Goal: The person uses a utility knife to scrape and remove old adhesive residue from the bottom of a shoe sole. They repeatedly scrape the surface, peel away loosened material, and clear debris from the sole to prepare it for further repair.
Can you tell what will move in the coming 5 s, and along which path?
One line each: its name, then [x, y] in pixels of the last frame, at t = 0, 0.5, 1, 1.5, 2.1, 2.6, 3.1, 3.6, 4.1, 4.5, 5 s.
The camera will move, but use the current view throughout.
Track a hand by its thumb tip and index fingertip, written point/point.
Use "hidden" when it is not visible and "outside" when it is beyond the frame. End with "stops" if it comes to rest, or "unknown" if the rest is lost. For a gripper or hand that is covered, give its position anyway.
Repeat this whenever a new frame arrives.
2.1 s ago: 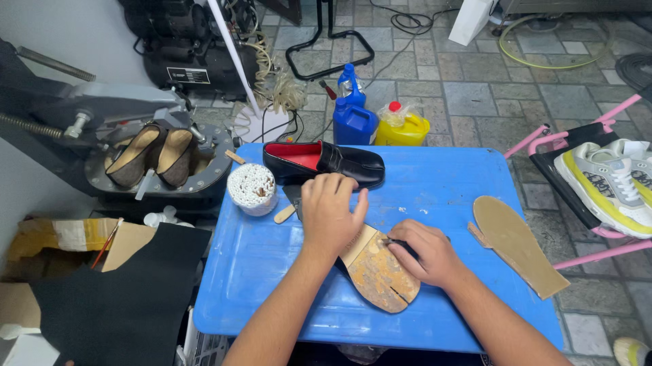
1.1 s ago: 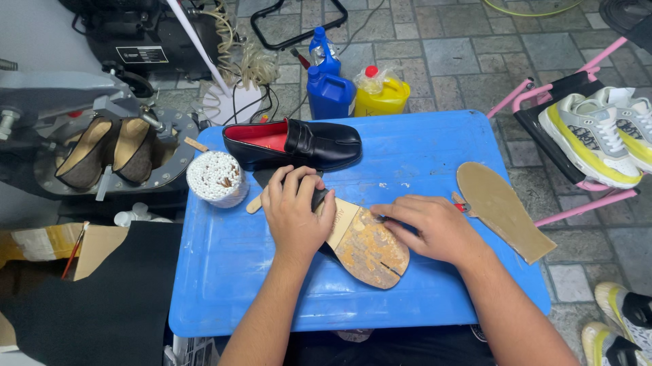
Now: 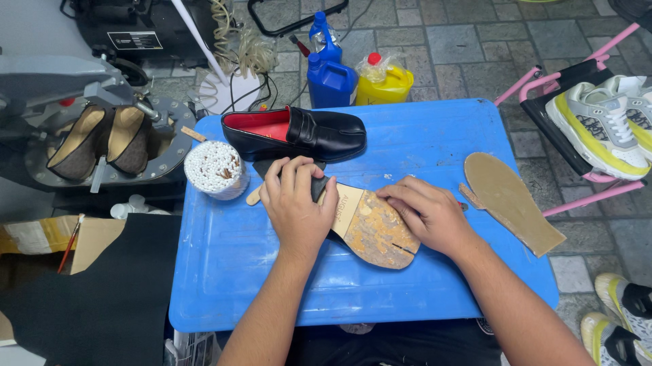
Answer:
black loafer with worn tan sole: [351, 213] [350, 211] [349, 211] [350, 215] [347, 206] [347, 207] [347, 206] [348, 205] [346, 200] stops
red and black utility knife: [420, 203] [420, 203] [421, 194] [422, 185] [418, 197] [410, 196] [411, 196] [409, 195] [403, 198] [401, 198] [398, 200]
left hand: [333, 182]/[319, 177] [333, 182]/[318, 177] [330, 183]/[316, 177] [385, 225]/[358, 181] [372, 206]/[344, 170] [357, 204]/[347, 170] [359, 213]/[350, 171] [361, 212]/[351, 177] [364, 198]/[340, 168] [353, 203]/[343, 166] [354, 202]/[340, 164]
right hand: [390, 204]/[382, 194] [397, 208]/[388, 189] [393, 205]/[381, 191] [400, 183]/[391, 171] [391, 205]/[389, 193] [380, 202]/[379, 190] [380, 205]/[377, 193] [377, 199]/[374, 190] [370, 195]/[365, 182] [366, 196]/[359, 181] [366, 196]/[358, 181]

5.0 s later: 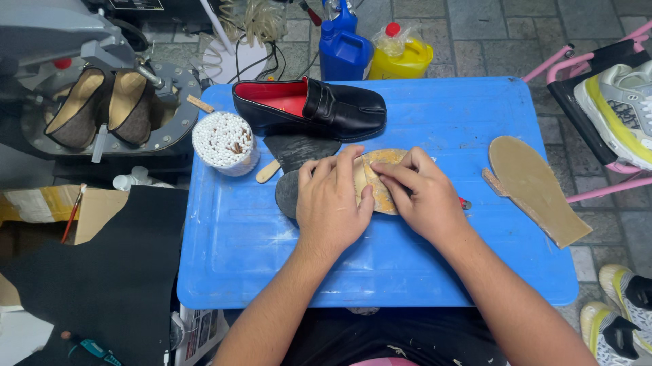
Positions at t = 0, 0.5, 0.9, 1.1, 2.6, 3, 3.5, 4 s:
red and black utility knife: [418, 188] [415, 188] [414, 188] [417, 185] [417, 188] [407, 193] stops
left hand: [370, 188]/[359, 146] [370, 188]/[357, 146] [370, 188]/[357, 146] [368, 190]/[357, 148] [368, 183]/[359, 154] [367, 188]/[341, 155] [367, 189]/[344, 155] [368, 189]/[346, 157]
right hand: [383, 181]/[375, 165] [383, 179]/[377, 164] [387, 175]/[380, 163] [391, 171]/[384, 157] [387, 179]/[384, 163] [373, 185]/[367, 168] [368, 186]/[361, 167] [371, 181]/[364, 167]

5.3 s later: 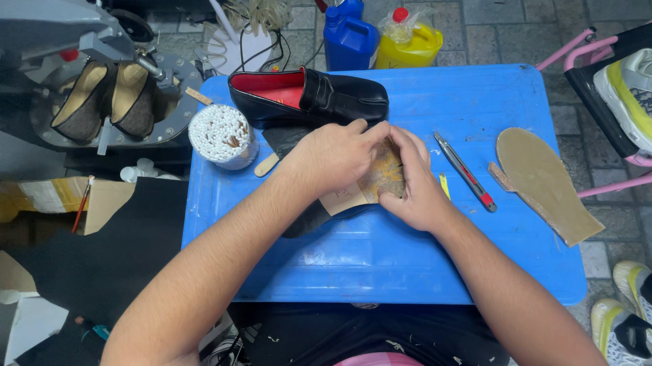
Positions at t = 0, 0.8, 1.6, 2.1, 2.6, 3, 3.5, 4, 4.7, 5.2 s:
red and black utility knife: [466, 173] [466, 173] [466, 173] [466, 173] [466, 173] [466, 173] [457, 155] [437, 159] [427, 163] [425, 166]
left hand: [361, 162]/[361, 148] [366, 148]/[361, 138] [365, 155]/[362, 139] [357, 123]/[354, 115] [356, 166]/[356, 160] [357, 148]/[333, 147] [363, 174]/[365, 170] [373, 165]/[348, 164] [372, 163]/[349, 163] [366, 154]/[344, 164]
right hand: [384, 192]/[391, 125] [382, 198]/[394, 131] [379, 197]/[390, 132] [378, 197]/[391, 134] [378, 199]/[388, 134] [378, 195]/[395, 130] [449, 165]/[454, 143] [422, 168]/[421, 150] [385, 186]/[385, 174] [380, 182]/[384, 171]

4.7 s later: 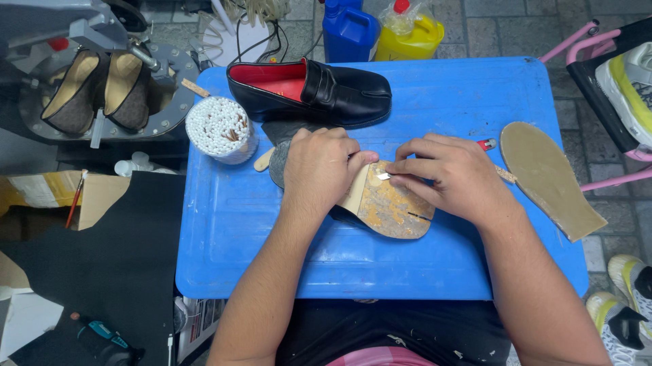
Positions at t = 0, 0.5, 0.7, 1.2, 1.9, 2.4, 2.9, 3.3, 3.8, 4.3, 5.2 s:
black loafer with worn tan sole: [356, 189] [357, 188] [357, 188] [356, 187] [356, 188] [356, 188] [355, 186] [358, 187] [365, 179] stops
red and black utility knife: [438, 161] [435, 163] [436, 161] [434, 161] [436, 162] [441, 163] [439, 163] [451, 153] [442, 165] [443, 162] [439, 154]
left hand: [379, 159]/[355, 159] [373, 151]/[350, 160] [371, 150]/[350, 158] [371, 148]/[350, 158] [372, 147]/[349, 160] [371, 146]/[350, 157] [372, 146]/[353, 153] [369, 229]/[378, 150] [372, 218]/[364, 133] [373, 221]/[376, 135] [371, 221]/[375, 136]
right hand: [393, 184]/[393, 171] [388, 179]/[392, 168] [392, 182]/[392, 169] [388, 180]/[388, 170] [392, 184]/[380, 172] [395, 184]/[384, 167] [394, 179]/[381, 169] [419, 150]/[412, 136] [414, 164]/[409, 157] [400, 179]/[402, 168] [400, 178]/[403, 172]

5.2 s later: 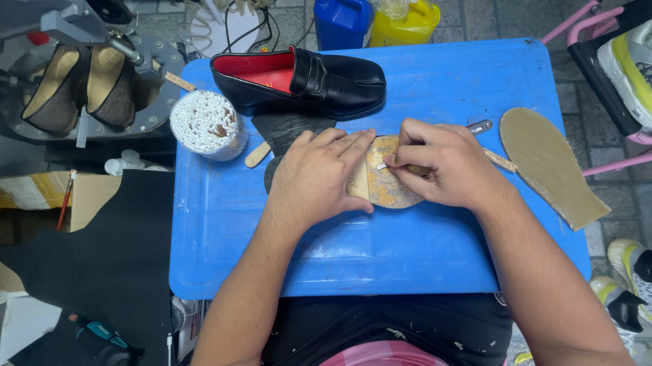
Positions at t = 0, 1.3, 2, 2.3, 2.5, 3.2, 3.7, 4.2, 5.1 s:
black loafer with worn tan sole: [357, 176] [357, 177] [363, 176] [363, 176] [362, 177] [361, 183] [367, 184] [364, 184] [347, 188]
red and black utility knife: [435, 145] [432, 149] [440, 132] [441, 129] [434, 129] [432, 141] [431, 138] [432, 135] [449, 127]
left hand: [367, 216]/[369, 128] [368, 218]/[370, 129] [378, 186]/[377, 162] [377, 183]/[376, 175] [379, 171]/[378, 161] [375, 186]/[373, 177] [364, 165]/[374, 156] [374, 156]/[374, 146] [365, 181]/[363, 130]
right hand: [396, 171]/[399, 165] [394, 174]/[394, 168] [422, 132]/[425, 119] [418, 127]/[424, 113] [410, 132]/[413, 122] [405, 143]/[403, 141] [401, 144]/[400, 136] [405, 144]/[408, 137] [411, 142]/[401, 116]

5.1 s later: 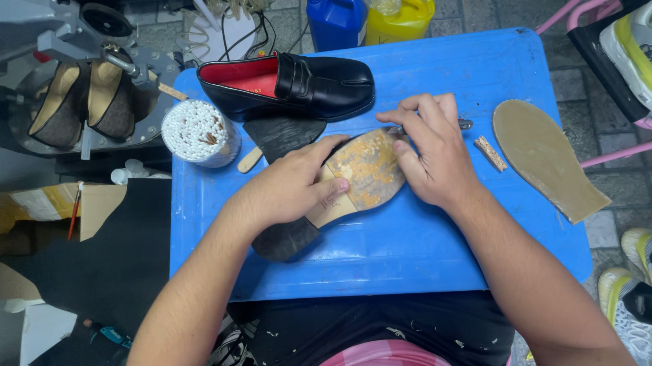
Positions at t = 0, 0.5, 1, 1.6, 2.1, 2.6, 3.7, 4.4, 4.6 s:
black loafer with worn tan sole: [334, 191] [357, 193] [354, 191] [354, 191] [355, 191] [355, 191] [354, 194] [349, 201] [349, 200]
red and black utility knife: [433, 127] [398, 160] [390, 164] [388, 164] [390, 163] [393, 162] [400, 162] [410, 163] [409, 165]
left hand: [351, 184]/[349, 133] [356, 163]/[337, 129] [339, 158]/[340, 129] [339, 157]/[340, 130] [340, 157]/[339, 129] [341, 157]/[338, 129] [344, 160]/[349, 132] [343, 169]/[356, 141] [342, 167]/[356, 140]
right hand: [397, 144]/[384, 118] [370, 171]/[353, 145] [368, 171]/[357, 150] [365, 166]/[355, 150] [373, 168]/[360, 147] [370, 169]/[358, 153] [374, 170]/[367, 158] [376, 179]/[365, 167] [375, 181]/[364, 169]

